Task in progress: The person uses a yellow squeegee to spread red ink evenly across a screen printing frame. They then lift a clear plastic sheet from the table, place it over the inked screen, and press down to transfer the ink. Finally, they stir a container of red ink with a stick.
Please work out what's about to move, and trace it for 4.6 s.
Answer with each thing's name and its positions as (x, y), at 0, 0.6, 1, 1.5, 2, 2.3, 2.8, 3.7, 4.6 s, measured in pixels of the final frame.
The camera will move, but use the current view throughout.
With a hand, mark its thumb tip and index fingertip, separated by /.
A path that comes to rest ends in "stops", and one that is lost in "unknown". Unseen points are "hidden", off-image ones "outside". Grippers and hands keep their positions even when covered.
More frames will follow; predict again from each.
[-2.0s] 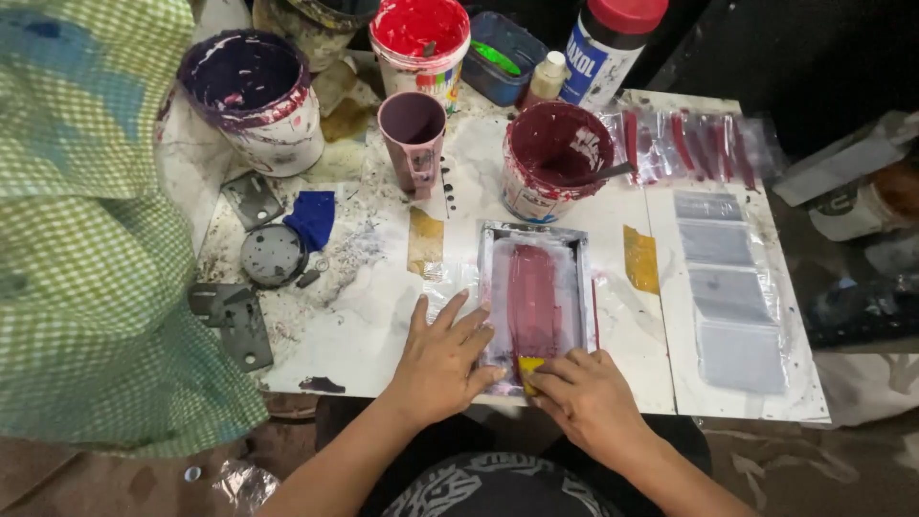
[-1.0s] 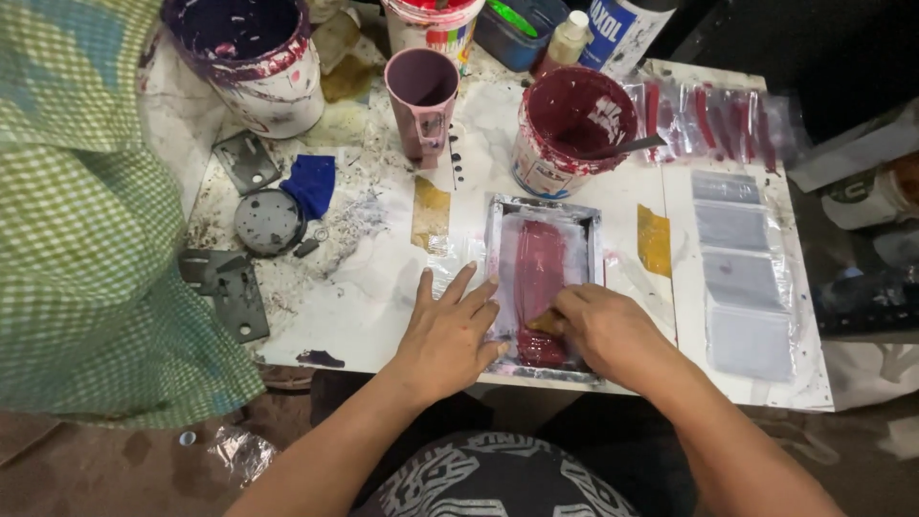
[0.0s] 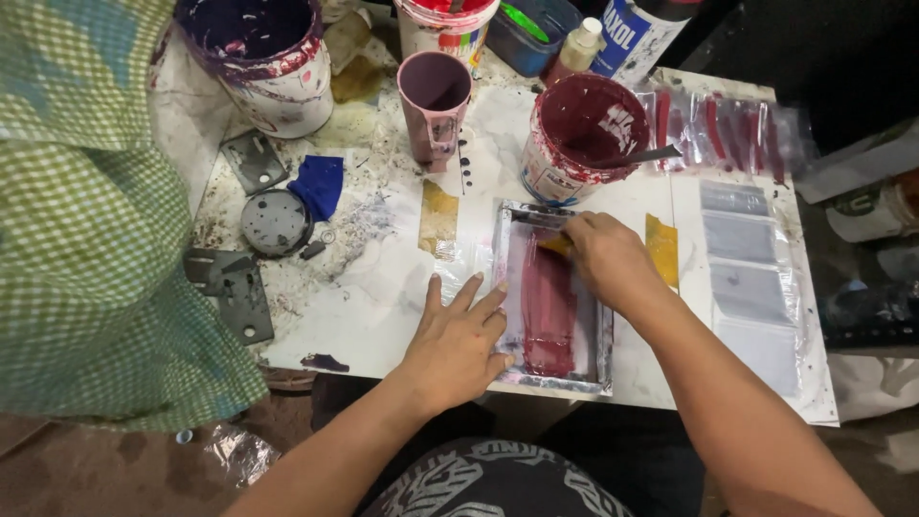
yellow squeegee: (554, 244) (548, 251) (545, 352) (551, 235) (550, 315) (548, 344) (543, 346) (553, 266) (549, 239)
left hand: (511, 355)/(503, 320) (523, 384)/(503, 321) stops
right hand: (568, 248)/(573, 242) (555, 255)/(558, 256) (567, 364)/(548, 350) (558, 238)/(560, 231) (558, 328)/(557, 329) (575, 368)/(553, 346) (557, 363)/(555, 359) (560, 279)/(559, 283) (559, 237)/(560, 238)

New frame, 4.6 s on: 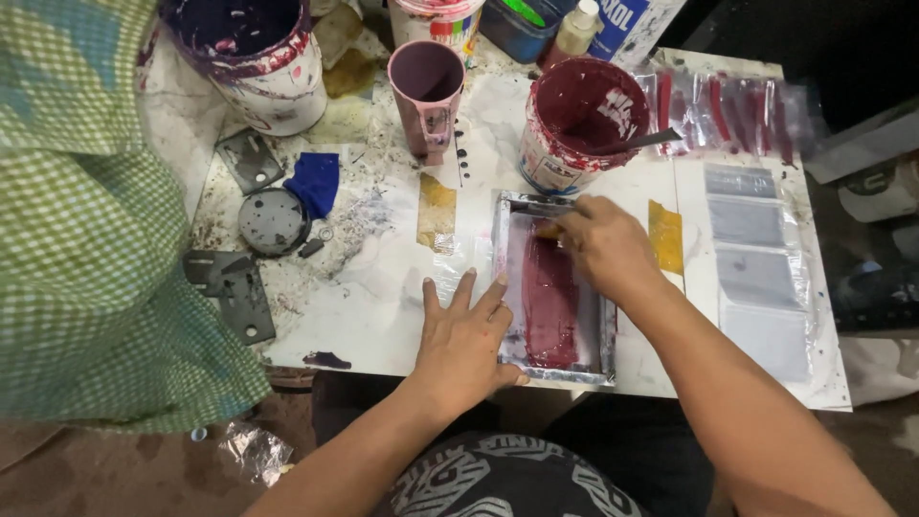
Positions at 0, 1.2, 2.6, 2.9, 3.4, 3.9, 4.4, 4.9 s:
yellow squeegee: (549, 230) (549, 272) (550, 344) (558, 261) (546, 299) (556, 261) (548, 312) (556, 292)
right hand: (559, 228)/(560, 229) (556, 278)/(558, 278) (570, 354)/(559, 352) (563, 261)/(569, 258) (556, 309)/(556, 307) (570, 261)/(575, 257) (559, 323)/(558, 321) (566, 291)/(569, 287)

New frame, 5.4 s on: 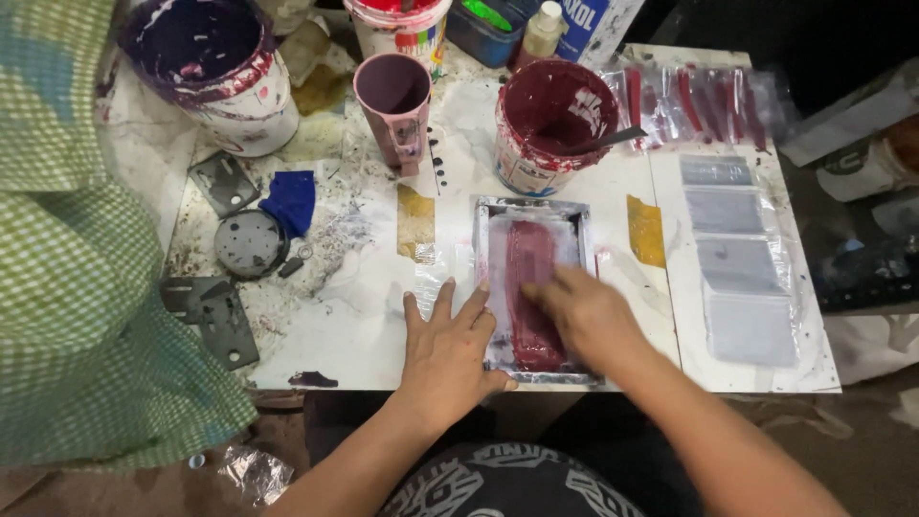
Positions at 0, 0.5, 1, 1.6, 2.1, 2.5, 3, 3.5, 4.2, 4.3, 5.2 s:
yellow squeegee: (531, 292) (535, 352) (535, 360) (534, 369) (542, 373) (542, 373) (542, 373) (542, 373) (542, 373) (542, 373) (483, 379)
metal screen printing frame: (536, 292) (536, 292) (536, 292) (536, 292) (536, 292) (536, 292) (536, 292) (536, 292) (536, 292) (536, 292) (489, 285)
left hand: (509, 381)/(488, 324) (507, 382)/(486, 326) (510, 380)/(486, 320) (514, 381)/(486, 321) (503, 356)/(486, 321) (491, 336)/(486, 325) (470, 290)/(456, 283) (490, 288)/(465, 294) (492, 287)/(468, 294) (491, 287)/(468, 297) (433, 288)/(427, 301)
right hand: (538, 297)/(538, 296) (547, 369)/(548, 375) (550, 379)/(546, 381) (545, 398)/(545, 362) (674, 335)/(672, 340) (688, 321)/(667, 311) (663, 328)/(662, 303) (649, 329)/(649, 306) stops

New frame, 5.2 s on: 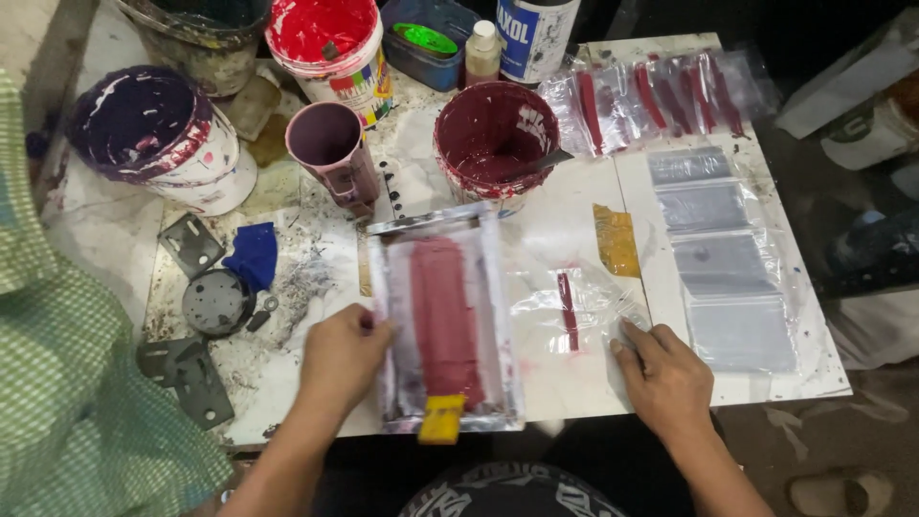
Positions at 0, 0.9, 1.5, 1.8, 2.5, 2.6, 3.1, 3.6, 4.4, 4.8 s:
yellow squeegee: (442, 419) (425, 413) stops
metal screen printing frame: (445, 319) (424, 325) stops
left hand: (392, 326)/(389, 340) (372, 326)/(359, 339) (375, 327)/(362, 342) (376, 327)/(363, 341) (377, 325)/(362, 341) (376, 325)/(363, 340) (377, 326)/(363, 341) (377, 326)/(364, 340) (376, 323)/(362, 339) (380, 315)/(366, 331)

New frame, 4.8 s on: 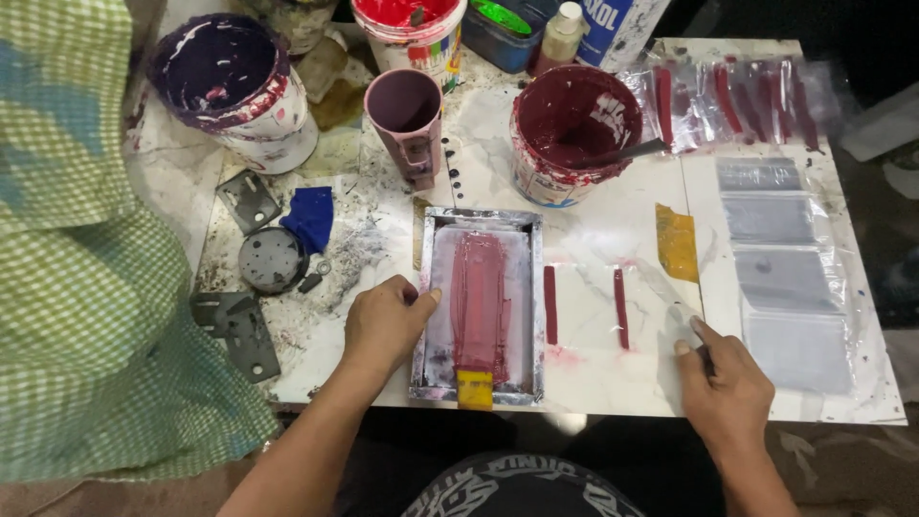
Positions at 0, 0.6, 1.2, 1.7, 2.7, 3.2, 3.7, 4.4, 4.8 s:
yellow squeegee: (474, 389) (474, 389) (470, 379) (473, 366) (472, 264) (482, 359) (483, 243) (473, 230) (463, 275)
left hand: (435, 291)/(416, 307) (431, 343)/(426, 302) (447, 375)/(428, 306) (469, 404)/(425, 314) stops
right hand: (687, 346)/(697, 322) (558, 406)/(559, 373) (470, 379)/(470, 377) (472, 373)/(477, 372) (478, 274)/(487, 276) (494, 368)/(501, 365) (491, 247)/(494, 242) (483, 229)/(489, 229) (465, 285)/(477, 288)

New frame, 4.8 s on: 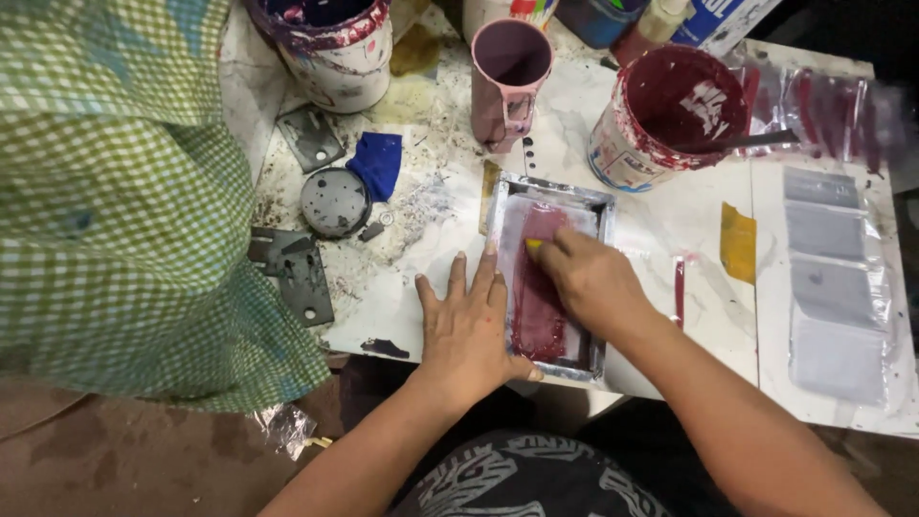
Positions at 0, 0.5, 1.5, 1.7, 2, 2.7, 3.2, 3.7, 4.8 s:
yellow squeegee: (536, 247) (536, 334) (540, 316) (555, 226) (549, 238) (555, 233) (538, 294) (548, 291) (547, 288)
right hand: (542, 257)/(549, 262) (554, 358)/(546, 342) (554, 317)/(550, 313) (564, 232)/(569, 224) (555, 248)/(559, 251) (567, 240)/(567, 232) (550, 308)/(548, 309) (557, 291)/(560, 292) (559, 289)/(566, 291)

